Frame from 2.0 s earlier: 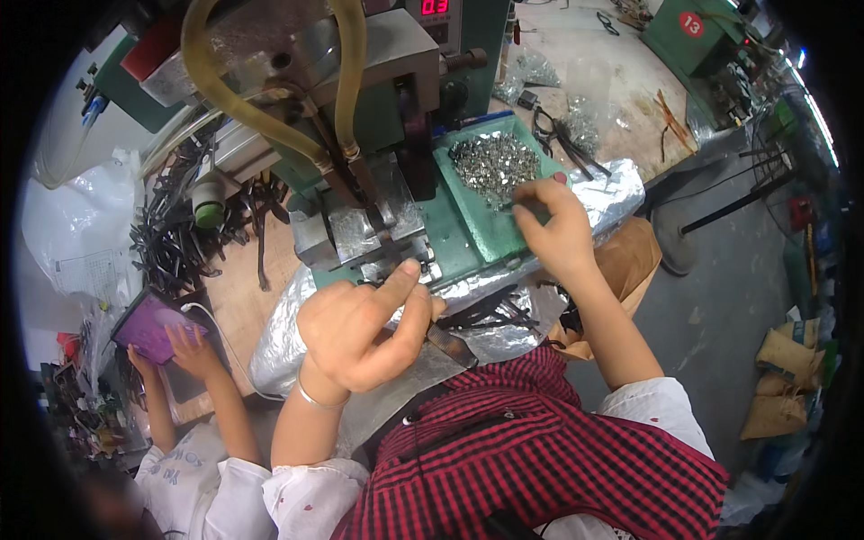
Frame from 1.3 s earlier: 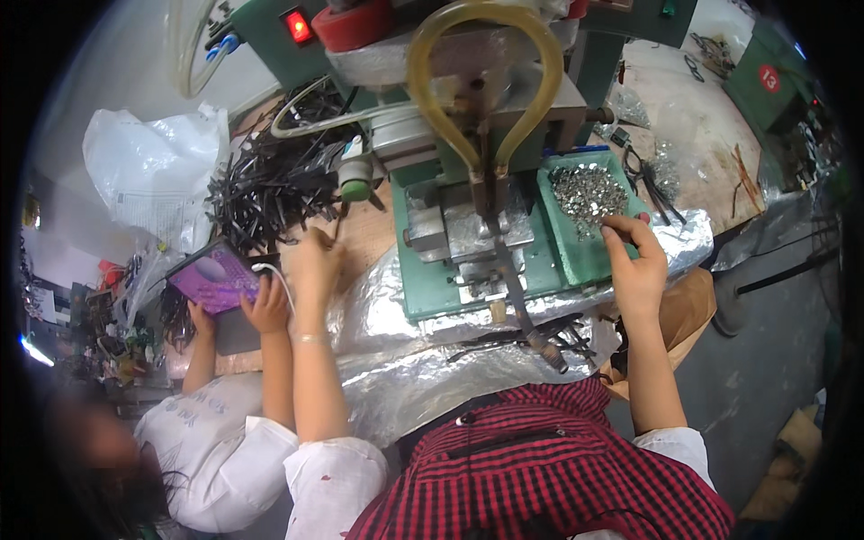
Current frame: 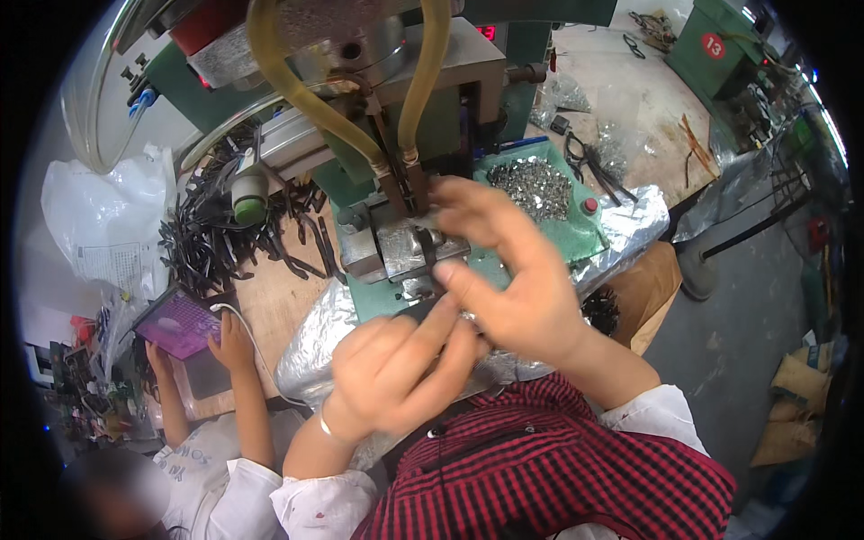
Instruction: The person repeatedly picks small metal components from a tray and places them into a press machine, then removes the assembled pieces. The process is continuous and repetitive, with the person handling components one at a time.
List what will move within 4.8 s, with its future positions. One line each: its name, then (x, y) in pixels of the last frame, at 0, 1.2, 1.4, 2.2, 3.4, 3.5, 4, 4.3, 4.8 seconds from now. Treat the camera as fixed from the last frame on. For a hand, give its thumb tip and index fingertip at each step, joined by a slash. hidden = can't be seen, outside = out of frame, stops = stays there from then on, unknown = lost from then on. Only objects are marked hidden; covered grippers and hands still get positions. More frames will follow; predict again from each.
dark eyeglass temple arm: (424, 309) (458, 314) (458, 314) (458, 314) hidden hidden hidden hidden hidden
dark eyeglass temple arm: hidden hidden (303, 266) (291, 261) (461, 310) (461, 310) (461, 310) (461, 310) hidden
dark eyeglass temple arm: hidden hidden hidden hidden (292, 262) (292, 262) (279, 257) (295, 257) (308, 295)
left hand: (470, 336)/(458, 329) (247, 298)/(239, 284) (280, 255)/(261, 260) (285, 268)/(287, 268) (292, 330)/(273, 315) (265, 312)/(251, 296) (278, 269)/(274, 255) (294, 263)/(294, 254) (311, 317)/(296, 308)
right hand: (452, 265)/(449, 191) (548, 219)/(541, 208) (531, 215)/(525, 203) (436, 220)/(445, 183) (553, 234)/(555, 227) (551, 229)/(552, 220) (592, 235)/(590, 224) (484, 214)/(479, 193) (414, 236)/(431, 164)

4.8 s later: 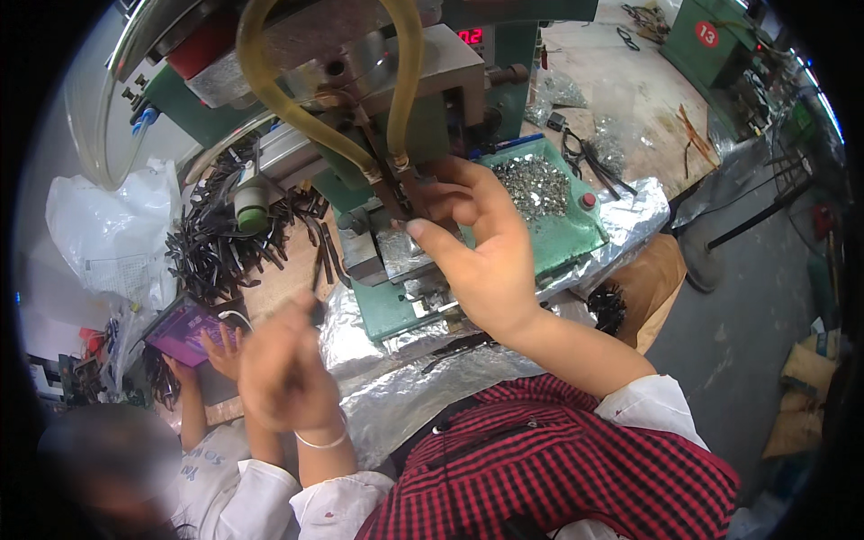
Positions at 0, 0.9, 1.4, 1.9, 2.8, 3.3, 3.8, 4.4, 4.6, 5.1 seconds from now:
dark eyeglass temple arm: (315, 297) (463, 315) (461, 309) (461, 309) hidden hidden hidden hidden hidden hidden
dark eyeglass temple arm: (325, 252) (325, 252) (316, 249) (305, 269) (437, 284) (455, 305) stops
left hand: (318, 318)/(304, 310) (450, 349)/(450, 328) (319, 250)/(308, 255) (301, 292)/(292, 288) (446, 285)/(446, 273) (469, 303)/(463, 300) (317, 259)/(304, 259) (241, 241)/(230, 224) (268, 254)/(262, 236) (281, 250)/(278, 237)
right hand: (415, 238)/(429, 168) (544, 233)/(550, 226) (531, 215)/(530, 203) (487, 217)/(481, 199) (531, 226)/(522, 202) (559, 216)/(559, 201) (537, 228)/(541, 222) (553, 224)/(552, 211) (547, 233)/(544, 222) (422, 228)/(433, 177)

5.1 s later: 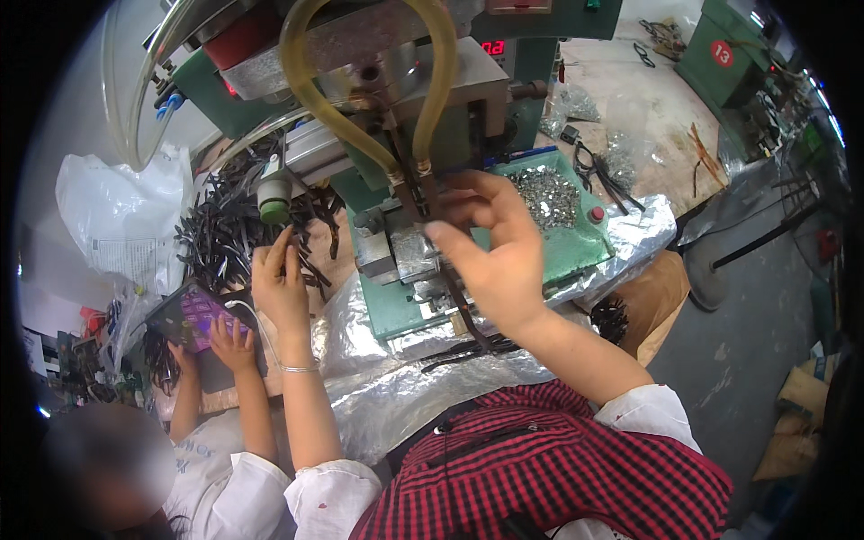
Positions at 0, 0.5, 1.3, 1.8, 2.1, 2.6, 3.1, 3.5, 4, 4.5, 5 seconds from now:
dark eyeglass temple arm: (297, 256) (469, 307) (464, 311) (464, 311) (464, 311) (464, 311) hidden hidden hidden hidden hidden
dark eyeglass temple arm: hidden hidden hidden hidden (286, 259) (282, 257) (256, 226) (461, 302) (464, 310) (479, 310) (479, 310)
left hand: (291, 245)/(288, 232) (483, 336)/(489, 327) (337, 330)/(326, 315) (263, 274)/(252, 255) (283, 266)/(277, 254) (254, 261)/(266, 254) (270, 224)/(272, 208) (473, 307)/(471, 298) (474, 301)/(471, 294) (250, 304)/(242, 291) (299, 281)/(303, 265)
right hand: (436, 231)/(449, 182) (553, 248)/(546, 230) (550, 247)/(556, 246) (555, 244)/(559, 239) (554, 237)/(559, 232) (491, 221)/(488, 207) (424, 232)/(453, 182) (532, 242)/(521, 212) (556, 247)/(560, 235) (558, 224)/(558, 214) (597, 244)/(595, 233)

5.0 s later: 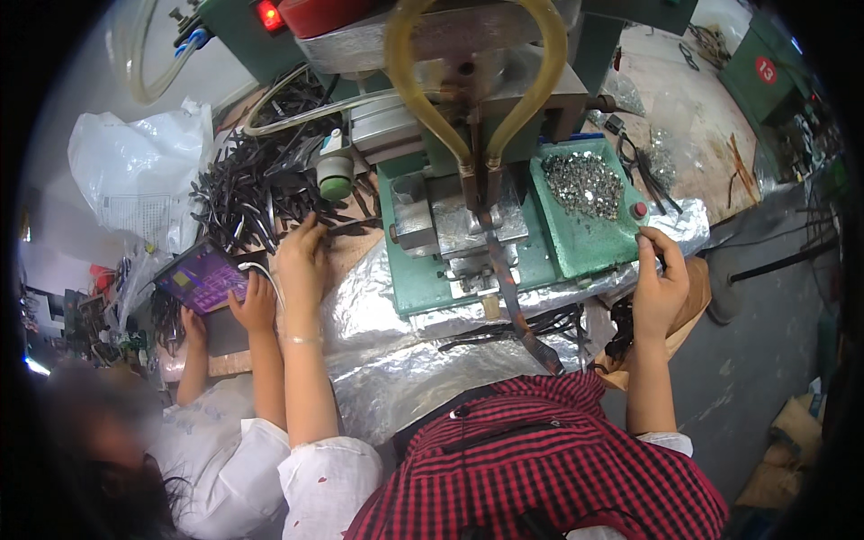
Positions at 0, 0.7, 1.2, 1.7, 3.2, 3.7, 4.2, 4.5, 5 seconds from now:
dark eyeglass temple arm: (337, 227) (306, 214) (504, 291) (511, 299) hidden hidden hidden hidden hidden
dark eyeglass temple arm: hidden hidden hidden hidden (339, 247) (504, 290) stops
left hand: (318, 247)/(323, 230) (308, 225)/(301, 217) (522, 309)/(520, 301) (478, 335)/(489, 319) (323, 263)/(324, 262) (519, 308)/(513, 303) (516, 319)/(516, 302) (301, 262)/(295, 247) (299, 224)/(293, 224)
right hand: (636, 240)/(635, 228) (478, 207)/(501, 152) (613, 184)/(624, 148) (595, 231)/(601, 226) (478, 207)/(501, 152) (610, 225)/(605, 201) (582, 234)/(589, 229) (603, 222)/(605, 212) (633, 251)/(632, 239)

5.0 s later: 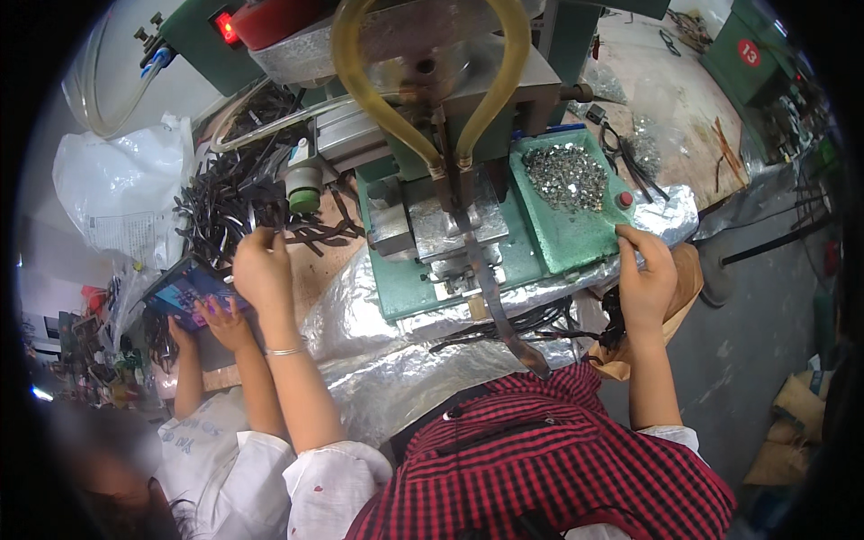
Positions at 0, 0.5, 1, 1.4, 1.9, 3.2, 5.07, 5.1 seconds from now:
dark eyeglass temple arm: hidden (295, 227) (357, 260) (477, 293) (489, 293) (483, 291) hidden hidden
dark eyeglass temple arm: hidden hidden hidden hidden hidden (295, 251) (487, 298) (487, 298)
left hand: (281, 234)/(275, 234) (293, 229)/(296, 228) (356, 269)/(346, 259) (505, 297)/(494, 298) (496, 314)/(495, 301) (296, 246)/(298, 247) (287, 251)/(280, 254) (288, 255)/(281, 257)
right hand: (620, 241)/(619, 229) (474, 204)/(484, 160) (470, 246)/(485, 151) (599, 205)/(596, 180) (567, 230)/(573, 225) (471, 199)/(489, 159) (614, 231)/(615, 218) (613, 234)/(613, 222)

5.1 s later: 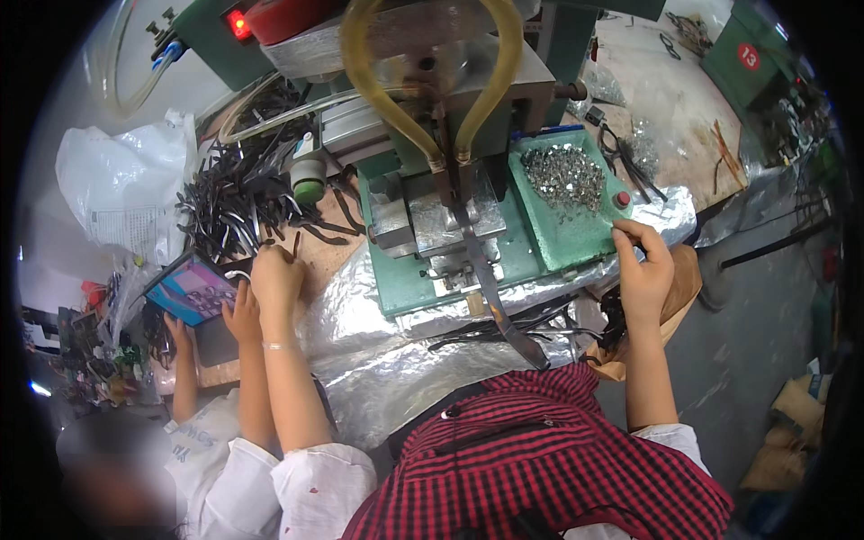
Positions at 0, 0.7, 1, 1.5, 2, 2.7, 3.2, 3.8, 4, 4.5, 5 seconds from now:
dark eyeglass temple arm: (294, 248) (273, 265) (276, 191) (487, 284) (484, 290) (490, 289) (490, 289) hidden hidden hidden hidden
dark eyeglass temple arm: hidden hidden hidden hidden hidden hidden hidden (308, 256) (472, 279) (472, 291) (521, 284)
left hand: (290, 250)/(283, 253) (259, 253)/(260, 250) (268, 189)/(271, 188) (503, 302)/(497, 303) (504, 306)/(497, 302) (269, 186)/(254, 183) (291, 221)/(290, 209) (317, 274)/(298, 260) (501, 312)/(499, 304) (490, 293)/(507, 293) (300, 323)/(288, 309)
right hand: (612, 234)/(612, 222) (497, 190)/(491, 168) (448, 208)/(476, 141) (592, 229)/(588, 205) (575, 231)/(581, 225) (597, 214)/(596, 205) (544, 206)/(541, 192) (460, 233)/(484, 152) (538, 214)/(534, 173) (583, 220)/(584, 207) (591, 213)/(590, 204)

